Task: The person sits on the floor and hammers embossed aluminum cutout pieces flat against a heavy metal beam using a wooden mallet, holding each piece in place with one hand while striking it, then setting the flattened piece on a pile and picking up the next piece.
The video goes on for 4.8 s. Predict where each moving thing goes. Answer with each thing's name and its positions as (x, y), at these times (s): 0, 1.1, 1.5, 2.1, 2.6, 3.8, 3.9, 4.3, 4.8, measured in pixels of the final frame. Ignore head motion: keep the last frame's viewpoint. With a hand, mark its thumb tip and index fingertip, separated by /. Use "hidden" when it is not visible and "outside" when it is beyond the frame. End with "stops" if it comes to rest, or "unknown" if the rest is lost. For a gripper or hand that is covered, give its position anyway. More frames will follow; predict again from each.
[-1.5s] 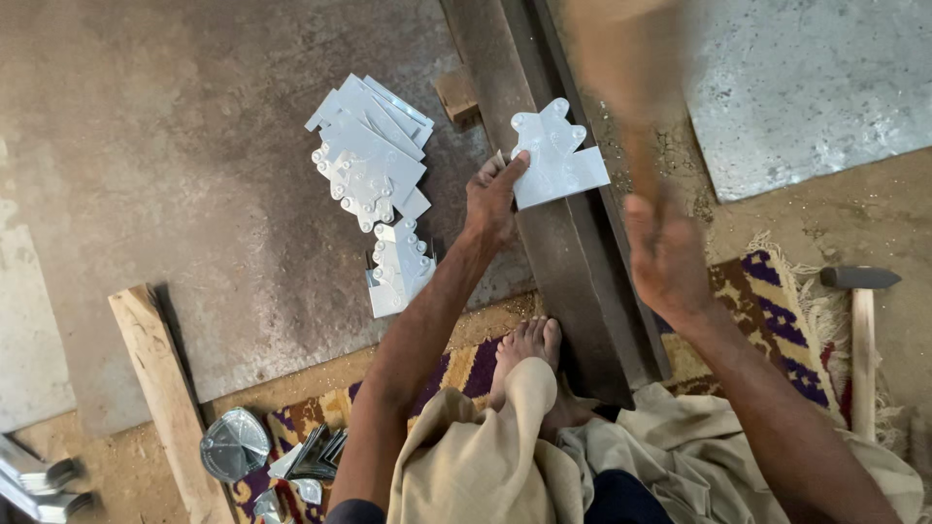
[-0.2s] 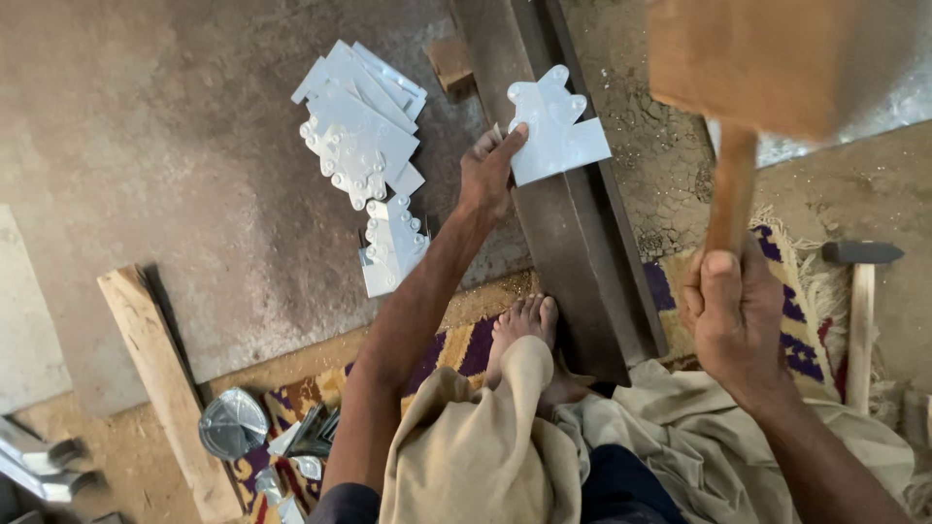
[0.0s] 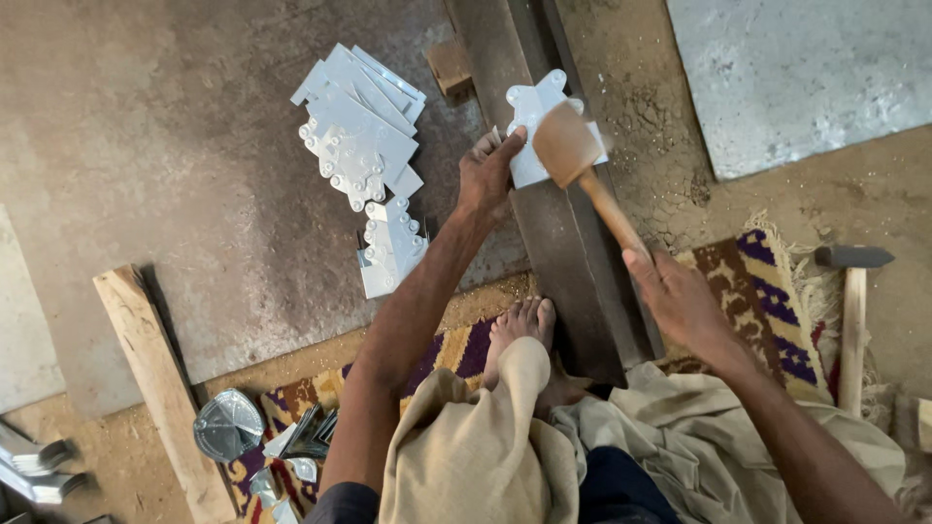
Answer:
wooden mallet: (578, 160) (573, 97) (728, 194) (725, 239) (721, 242) (782, 125) (590, 131) (589, 127) (717, 72)
embossed aluminum cutout piece: (545, 134) (543, 142) (445, 189) (399, 248) stops
embossed aluminum cutout piece: (360, 147) (360, 147) (360, 147) (368, 143) (382, 141) (513, 175) (513, 176) (514, 175) (522, 175)
left hand: (520, 134)/(519, 141) (526, 135)/(524, 140) (412, 193)/(429, 198) (354, 185)/(372, 132) (379, 130)/(384, 122) (514, 157)/(512, 134) (515, 158)/(513, 135) (517, 155)/(515, 133) (523, 157)/(514, 150)
right hand: (638, 264)/(646, 293) (610, 209)/(623, 221) (710, 288)/(710, 311) (684, 316)/(692, 339) (682, 317)/(690, 340) (713, 265)/(677, 266) (622, 241)/(626, 274) (628, 232)/(622, 269) (691, 194)/(664, 239)

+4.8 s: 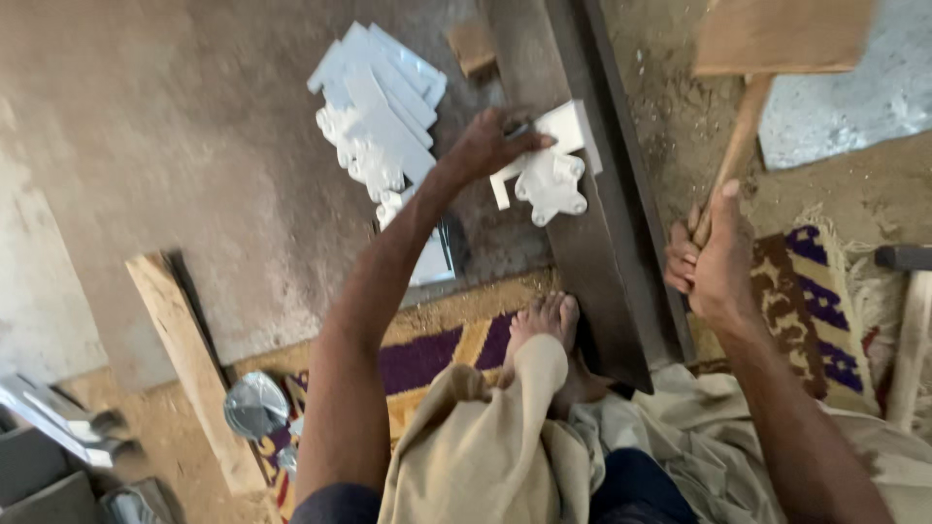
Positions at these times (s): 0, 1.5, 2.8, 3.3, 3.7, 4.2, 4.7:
wooden mallet: (775, 51) (680, 160) (730, 74) outside (868, 14) (657, 120) (628, 137)
embossed aluminum cutout piece: (548, 163) (526, 111) (531, 123) (527, 121) (528, 120) (528, 123) (522, 126)
left hand: (550, 143)/(540, 134) (522, 131)/(527, 122) (536, 144)/(537, 132) (533, 144)/(529, 139) (534, 143)/(534, 140) (531, 149)/(531, 147) (491, 181)/(517, 169)
right hand: (733, 188)/(700, 235) (662, 267)/(664, 288) (722, 208)/(684, 246) (766, 230)/(756, 243) (756, 200)/(713, 227) (670, 213)/(660, 251) (646, 230)/(645, 271)

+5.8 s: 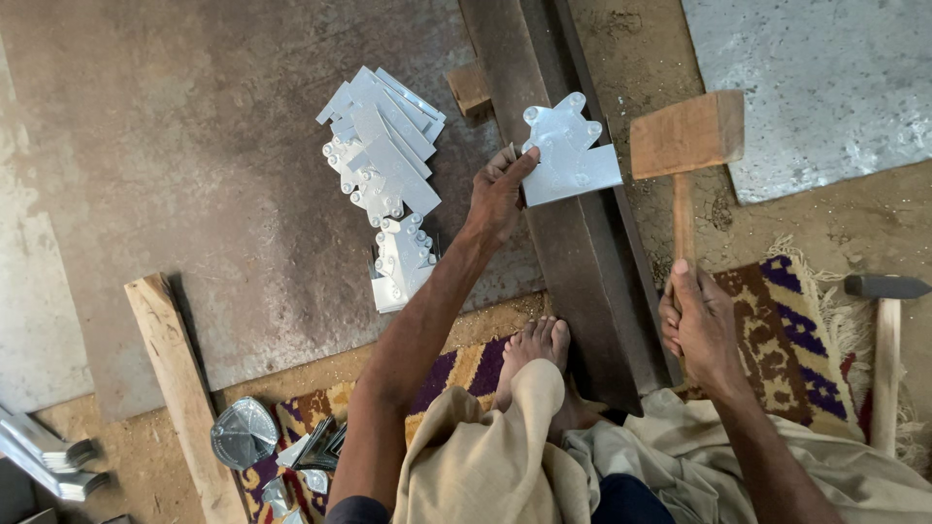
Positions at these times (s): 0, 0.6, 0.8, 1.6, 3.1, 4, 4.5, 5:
wooden mallet: (686, 151) (750, 50) (594, 82) (615, 72) (685, 101) (703, 80) (740, 212) (736, 269)
embossed aluminum cutout piece: (568, 151) (570, 152) (568, 155) (570, 153) (570, 154) (568, 156) (512, 187) (411, 275)
left hand: (532, 155)/(534, 159) (535, 156)/(536, 161) (535, 154)/(537, 157) (536, 154)/(535, 160) (538, 149)/(540, 149) (542, 154)/(541, 159) (471, 182)/(486, 181) (389, 243)/(355, 226)
right hand: (682, 268)/(670, 301) (722, 235)/(694, 257) (634, 195)/(629, 199) (641, 199)/(640, 206) (690, 251)/(680, 270) (666, 221)/(663, 229) (727, 313)/(726, 333) (704, 346)/(715, 373)

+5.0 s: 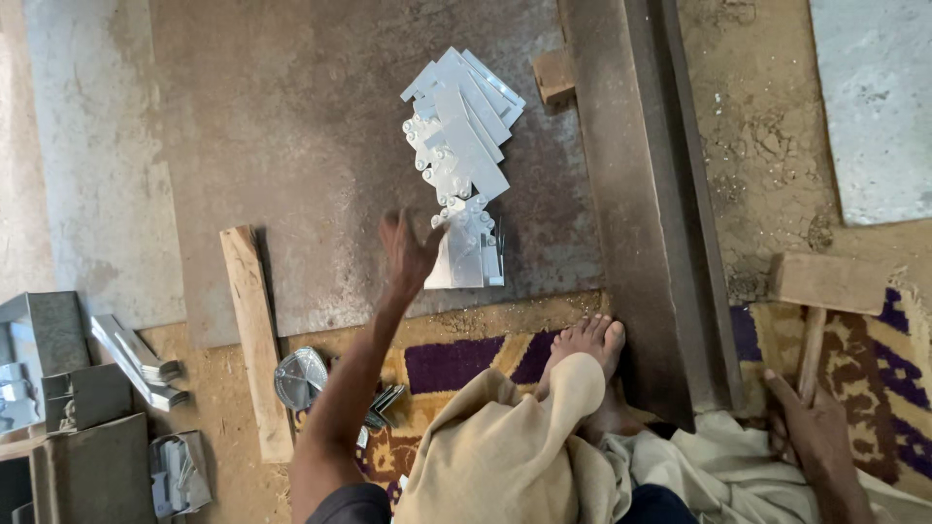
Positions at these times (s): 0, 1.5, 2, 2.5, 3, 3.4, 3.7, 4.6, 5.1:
wooden mallet: (824, 298) (813, 239) (696, 148) (901, 100) (719, 153) (735, 138) (890, 82) (752, 189) (852, 116)
embossed aluminum cutout piece: (460, 159) (601, 189) (599, 190) (605, 191) (608, 191) (605, 189) (603, 189) (602, 133) (596, 146)
left hand: (451, 222)/(422, 202) (608, 174)/(609, 149) (607, 174)/(610, 151) (613, 176)/(610, 152) (618, 175)/(613, 161) (613, 172)/(608, 160) (613, 170)/(607, 148) (599, 155)/(599, 149) (598, 169)/(597, 166)
right hand: (771, 376)/(779, 407) (757, 344)/(755, 361) (715, 266)/(714, 256) (822, 248)/(770, 269) (733, 245)/(708, 292) (745, 272)/(761, 272) (819, 248)/(768, 278) (733, 292)/(729, 325) (806, 287)/(761, 312)

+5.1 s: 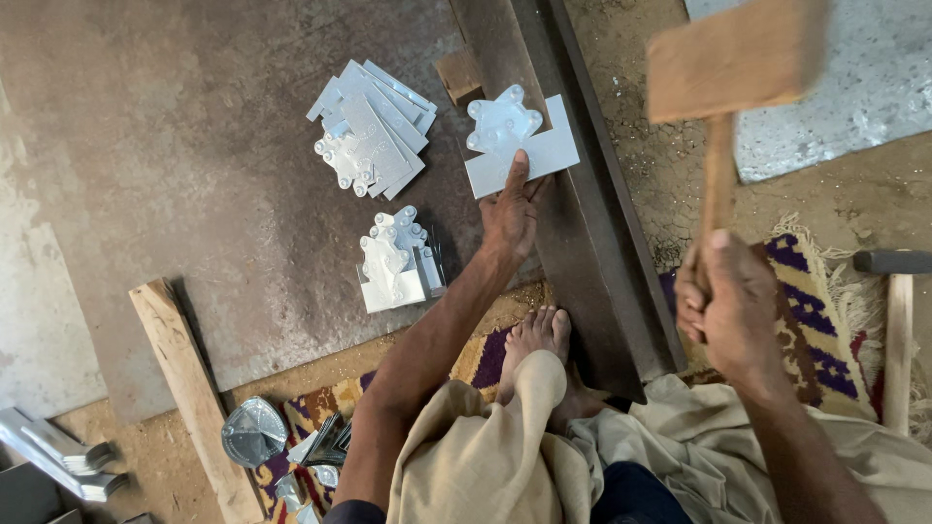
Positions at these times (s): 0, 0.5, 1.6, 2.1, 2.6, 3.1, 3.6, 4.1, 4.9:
wooden mallet: (731, 84) (760, 67) (701, 35) (709, 83) (667, 130) (651, 128) (612, 150) (681, 141) (680, 101)
embossed aluminum cutout piece: (515, 141) (517, 143) (518, 140) (518, 146) (519, 146) (518, 149) (515, 153) (558, 143) (566, 143)
left hand: (521, 162)/(521, 159) (523, 167)/(518, 159) (523, 163)/(528, 168) (522, 166)/(526, 167) (521, 170)/(526, 173) (519, 174)/(526, 178) (453, 187)/(489, 183) (520, 144)/(525, 142) (530, 148)/(532, 152)
right hand: (722, 246)/(689, 276) (729, 219)/(690, 248) (697, 217)/(684, 229) (686, 208)/(671, 251) (676, 215)/(660, 261) (665, 216)/(652, 262) (638, 234)/(638, 279) (681, 253)/(679, 284) (682, 234)/(664, 266)

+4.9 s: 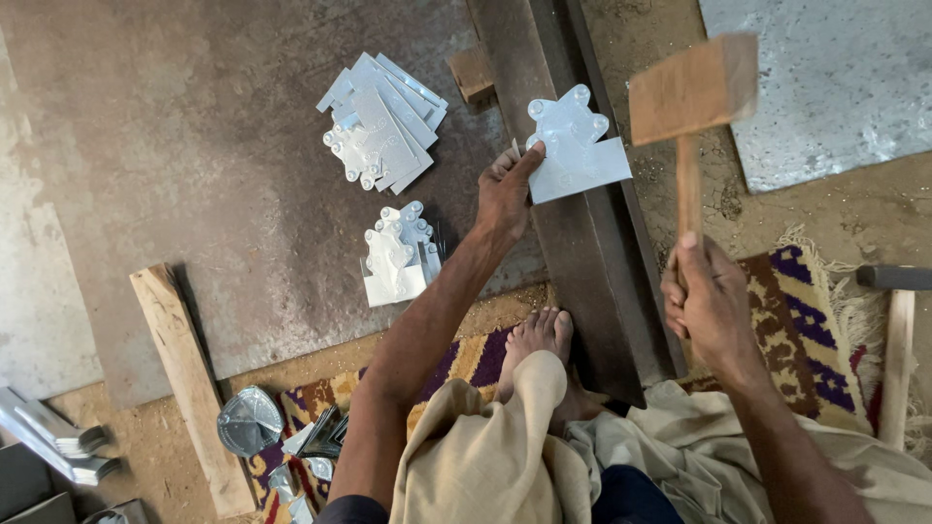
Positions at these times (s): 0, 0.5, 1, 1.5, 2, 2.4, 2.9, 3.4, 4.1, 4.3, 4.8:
wooden mallet: (692, 108) (673, 29) (719, 46) (881, 108) (627, 58) (603, 76) (703, 88) (700, 108) (833, 162) (637, 142) (726, 105)
right hand: (688, 241)/(668, 273) (673, 181)/(658, 209) (695, 204)/(672, 233) (811, 231)/(748, 229) (646, 183)/(643, 201) (637, 196)/(645, 224) (703, 253)/(680, 273) (705, 268)/(689, 283) (716, 287)/(707, 277) (677, 273)/(677, 300) (708, 266)/(697, 294)

